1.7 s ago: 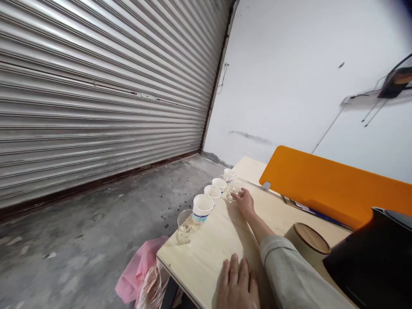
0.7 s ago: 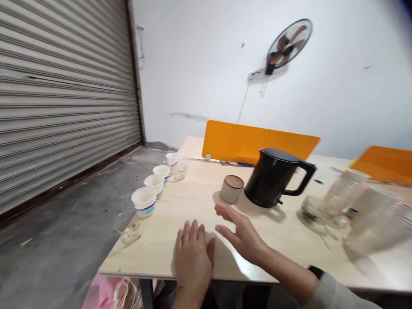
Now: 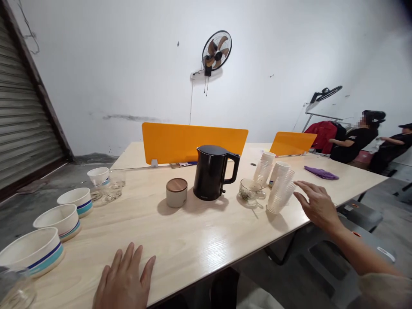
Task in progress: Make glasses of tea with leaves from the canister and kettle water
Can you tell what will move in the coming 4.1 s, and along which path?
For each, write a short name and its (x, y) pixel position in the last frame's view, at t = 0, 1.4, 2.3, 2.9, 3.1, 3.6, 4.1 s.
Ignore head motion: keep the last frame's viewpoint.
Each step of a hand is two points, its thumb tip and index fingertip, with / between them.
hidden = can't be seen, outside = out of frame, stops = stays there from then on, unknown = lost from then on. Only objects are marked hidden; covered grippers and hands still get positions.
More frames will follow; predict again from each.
clear plastic cup: hidden (199, 213) (179, 223) stops
beige ceramic tea canister: (176, 195) (176, 195) (176, 195) (176, 195) (176, 195) (175, 192) (210, 231)
round wooden lid: (176, 185) (176, 185) (176, 185) (176, 185) (176, 185) (176, 181) (215, 219)
left hand: (146, 267)/(148, 251) (146, 255)/(140, 244) (147, 254)/(140, 243) unknown
right hand: (295, 192)/(293, 185) (209, 215)/(205, 221) (196, 224)/(188, 215) (205, 195)/(204, 185) (181, 186)/(183, 173) (170, 187)/(175, 172) (208, 228)/(208, 201)

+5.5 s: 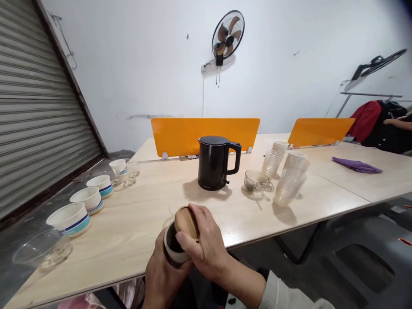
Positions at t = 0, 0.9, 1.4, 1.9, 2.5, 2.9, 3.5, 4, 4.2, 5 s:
beige ceramic tea canister: (176, 246) (183, 242) (183, 239) (183, 238) stops
round wooden lid: (186, 224) (213, 215) stops
long gold spoon: hidden (266, 183) (259, 179) (234, 195) (178, 229) (174, 229) (176, 224) (178, 223) (182, 220) (184, 216)
right hand: (181, 231)/(188, 204) (260, 184)/(271, 179) (264, 174)/(261, 177) unknown

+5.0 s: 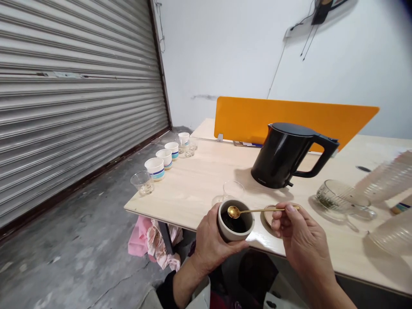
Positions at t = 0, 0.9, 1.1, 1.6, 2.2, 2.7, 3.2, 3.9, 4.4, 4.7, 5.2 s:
round wooden lid: (271, 219) (271, 219) (271, 219) (271, 219) (271, 219) (271, 219) (271, 219) (278, 221) (269, 222) (234, 223) (227, 220)
long gold spoon: (261, 210) (257, 188) (253, 193) (255, 193) (297, 191) (370, 204) (360, 206) stops
left hand: (247, 243)/(223, 203) (246, 242)/(222, 203) (245, 241)/(222, 203) (246, 242)/(223, 203) (242, 240)/(222, 205) (238, 238)/(219, 206) (241, 239)/(221, 205) (243, 241)/(222, 206) (245, 241)/(223, 205) (240, 233)/(223, 204) (233, 229)/(227, 202)
right hand: (285, 204)/(279, 207) (273, 192)/(264, 189) (268, 197)/(261, 192) (265, 200)/(258, 195) (333, 202)/(319, 197) (386, 206)/(374, 207) unknown

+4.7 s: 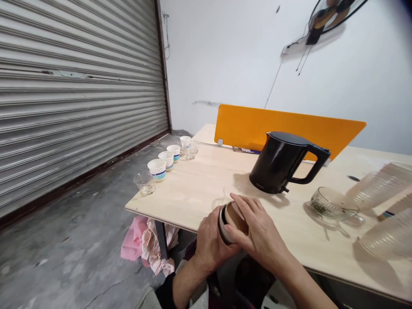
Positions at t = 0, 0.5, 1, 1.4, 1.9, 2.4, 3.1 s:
beige ceramic tea canister: (230, 226) (227, 227) (201, 200) (218, 164) (232, 168) (230, 170) (228, 170)
round wooden lid: (237, 220) (229, 219) (202, 188) (224, 153) (237, 159) (234, 161) (230, 161)
left hand: (239, 235)/(224, 205) (232, 230)/(226, 204) (209, 203)/(195, 187) (229, 166)/(217, 154) (240, 172)/(230, 158) (237, 174)/(228, 159) (225, 175)/(213, 162)
right hand: (229, 223)/(230, 194) (220, 226)/(220, 200) (296, 215)/(292, 213) (292, 219)/(285, 216) (289, 222)/(283, 220) (289, 221)/(282, 220) (281, 206)/(276, 200)

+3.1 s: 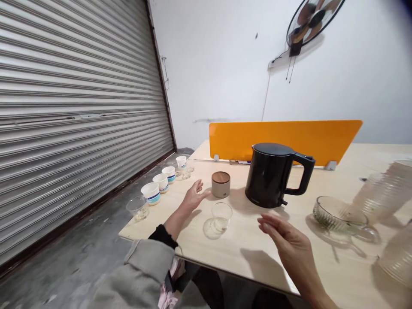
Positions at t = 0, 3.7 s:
black electric kettle: (270, 175) (287, 233)
left hand: (212, 192)/(203, 179) (248, 253)/(249, 224)

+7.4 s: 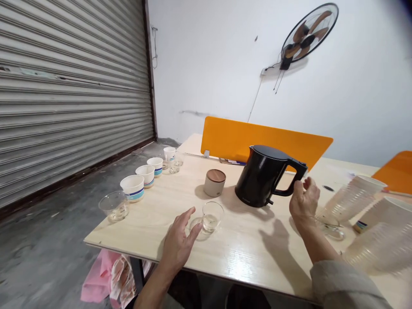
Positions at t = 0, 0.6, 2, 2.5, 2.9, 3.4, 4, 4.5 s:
left hand: (198, 222)/(194, 208) (196, 222)/(196, 208) (205, 230)/(201, 212) unknown
right hand: (298, 182)/(303, 178) (220, 233)/(227, 215) (217, 236)/(228, 217) stops

